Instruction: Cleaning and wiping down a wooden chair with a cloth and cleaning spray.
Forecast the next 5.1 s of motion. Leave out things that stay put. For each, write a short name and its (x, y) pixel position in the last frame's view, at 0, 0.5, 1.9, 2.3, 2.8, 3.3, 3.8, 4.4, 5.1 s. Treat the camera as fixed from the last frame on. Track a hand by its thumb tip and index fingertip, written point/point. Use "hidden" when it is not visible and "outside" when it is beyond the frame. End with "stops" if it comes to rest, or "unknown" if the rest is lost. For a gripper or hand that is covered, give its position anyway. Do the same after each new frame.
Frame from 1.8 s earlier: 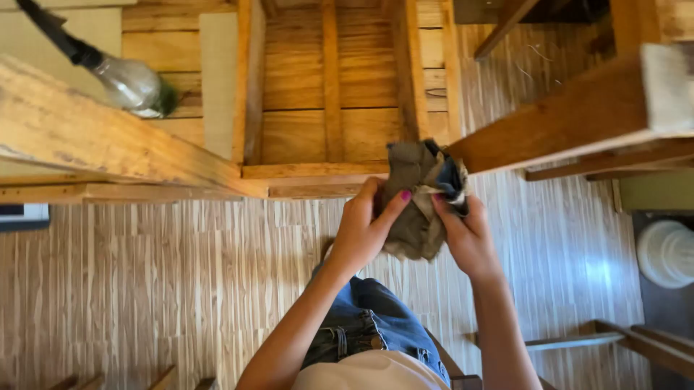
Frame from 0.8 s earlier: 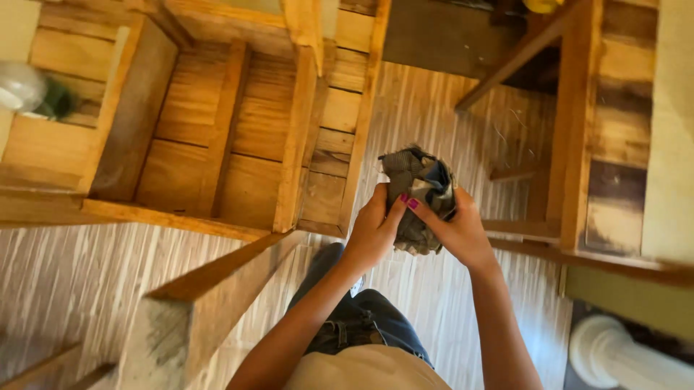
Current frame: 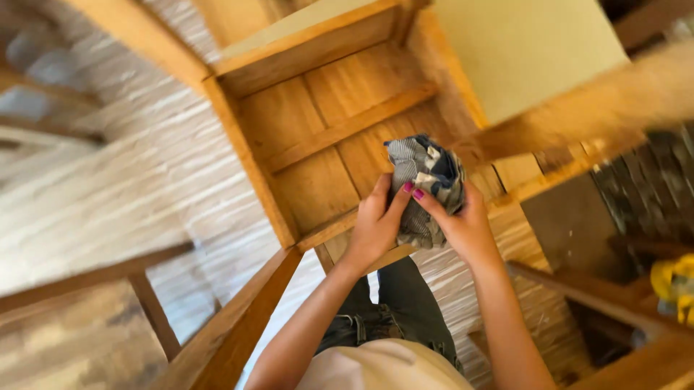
gray patchwork cloth: (425, 188) (424, 150) (425, 142) (316, 199) (307, 186) (333, 176) (363, 167) (373, 197) (384, 200)
left hand: (405, 187)/(398, 178) (405, 162)/(394, 156) (388, 159)/(378, 148) (324, 185)/(313, 169) (314, 196)/(301, 173) (311, 193)/(299, 177) (321, 189)/(314, 172) (335, 182)/(335, 170) (361, 205)/(361, 193)
right hand: (419, 195)/(426, 179) (419, 154)/(419, 132) (432, 162)/(424, 154) (336, 212)/(323, 201) (333, 203)/(326, 201) (367, 171)/(333, 166) (394, 167)/(360, 162) (385, 201)/(367, 205) (416, 195)/(386, 189)

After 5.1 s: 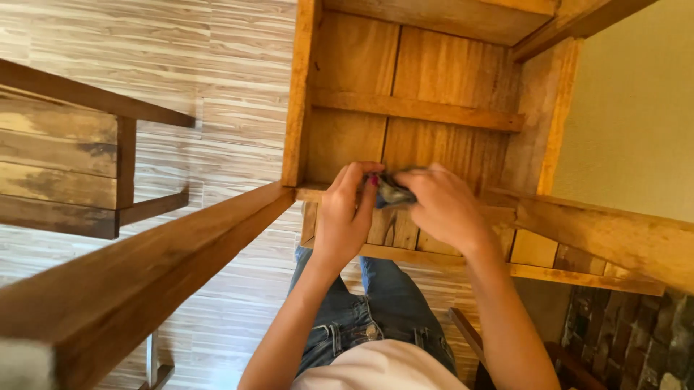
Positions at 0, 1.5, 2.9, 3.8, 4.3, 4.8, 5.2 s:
gray patchwork cloth: (393, 188) (395, 215) (384, 226) (563, 208) (559, 137) (537, 165) (563, 84)
left hand: (371, 180)/(378, 168) (330, 234)/(335, 224) (334, 245)/(338, 240) (569, 239)/(568, 227) (600, 210)/(597, 186) (584, 193)/(585, 184) (593, 181)/(582, 165)
right hand: (425, 203)/(401, 180) (384, 238)/(398, 213) (383, 253)/(392, 227) (575, 231)/(580, 195) (583, 162)/(577, 121) (533, 202)/(519, 195) (574, 110)/(548, 79)

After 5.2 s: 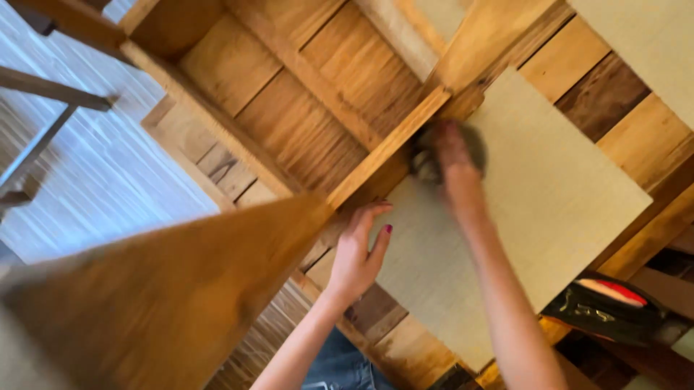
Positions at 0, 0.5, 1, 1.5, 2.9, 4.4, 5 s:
gray patchwork cloth: (447, 153) (438, 172) (444, 167) (437, 167) (208, 222) outside outside
left hand: (386, 229)/(387, 208) (435, 175)/(432, 151) (422, 176)/(415, 148) (399, 209)/(405, 184) (182, 234)/(184, 217) outside outside
right hand: (444, 183)/(438, 138) (449, 209)/(434, 172) (419, 185)/(423, 155) (417, 187)/(414, 158) (211, 234)/(220, 222) outside outside

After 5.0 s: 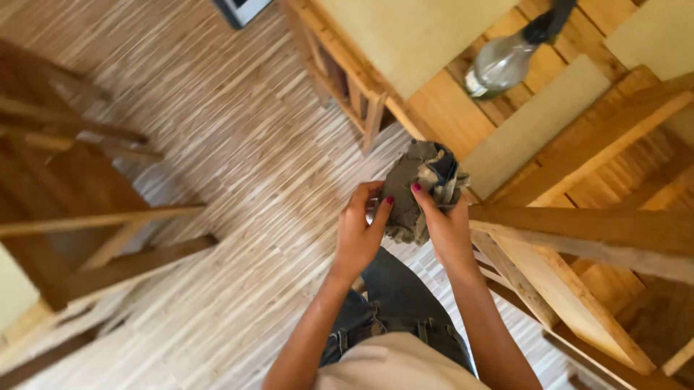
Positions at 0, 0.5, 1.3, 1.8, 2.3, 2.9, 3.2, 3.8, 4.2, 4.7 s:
gray patchwork cloth: (423, 191) (506, 153) (574, 116) (580, 99) (526, 145) (530, 142) (489, 174) (439, 225) (410, 186) (403, 33)
left hand: (388, 199)/(383, 185) (482, 135)/(490, 118) (582, 96)/(589, 88) (571, 104)/(570, 95) (510, 148)/(517, 142) (513, 148)/(528, 140) (475, 177)/(488, 169) (421, 214)/(439, 191) (393, 182)/(399, 181) (382, 19)/(391, 12)
right hand: (416, 187)/(418, 176) (502, 159)/(507, 155) (556, 123)/(592, 116) (580, 109)/(613, 99) (511, 158)/(543, 153) (518, 156)/(550, 148) (474, 188)/(505, 181) (419, 241)/(440, 235) (409, 176)/(448, 189) (407, 38)/(433, 42)

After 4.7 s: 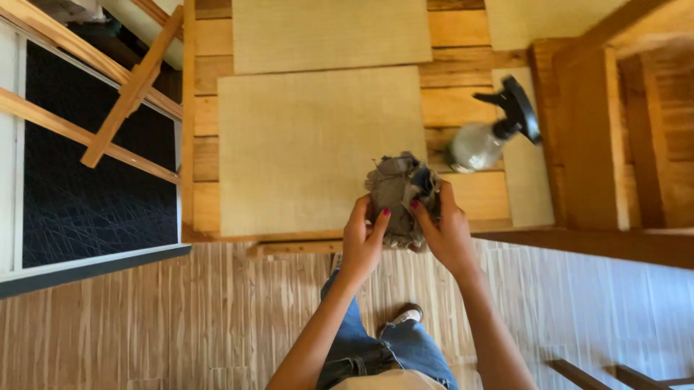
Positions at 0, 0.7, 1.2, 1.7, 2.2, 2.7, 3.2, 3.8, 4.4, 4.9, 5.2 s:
gray patchwork cloth: (402, 199) (361, 145) stops
light wooden chair: (645, 141) (645, 141) (645, 141) (645, 141) (645, 141) (645, 141) (645, 141) (645, 141) outside outside outside
left hand: (386, 211)/(381, 197) (367, 180)/(371, 169) (464, 226)/(469, 223) (642, 343)/(646, 339) outside outside (660, 240)/(670, 222) (681, 261)/(687, 244) outside outside outside
right hand: (417, 204)/(433, 187) (380, 172)/(378, 156) (474, 235)/(476, 223) (657, 354)/(660, 338) outside outside (671, 236)/outside (688, 256)/outside outside outside outside

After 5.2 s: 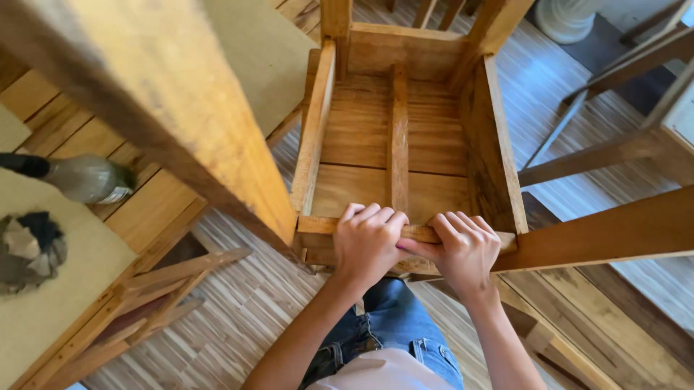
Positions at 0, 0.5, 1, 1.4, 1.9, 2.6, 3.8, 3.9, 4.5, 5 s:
light wooden chair: (398, 146) (397, 151) (405, 186) (446, 249) (462, 287) (450, 265) (464, 261) (465, 261) (478, 259) (489, 257)
left hand: (412, 247)/(402, 227) (410, 250)/(403, 234) (418, 278)/(410, 261) (447, 315)/(444, 299) (443, 322)/(451, 303) (432, 286)/(439, 275) (456, 275)/(471, 262) (454, 272)/(470, 261) (467, 263)/(485, 262) (482, 261)/(497, 257)
right hand: (397, 243)/(439, 239) (396, 249)/(436, 247) (403, 278)/(442, 277) (441, 315)/(471, 318) (452, 307)/(459, 326) (440, 276)/(442, 295) (468, 270)/(473, 275) (466, 272)/(477, 271) (475, 266)/(493, 265) (492, 264)/(506, 261)

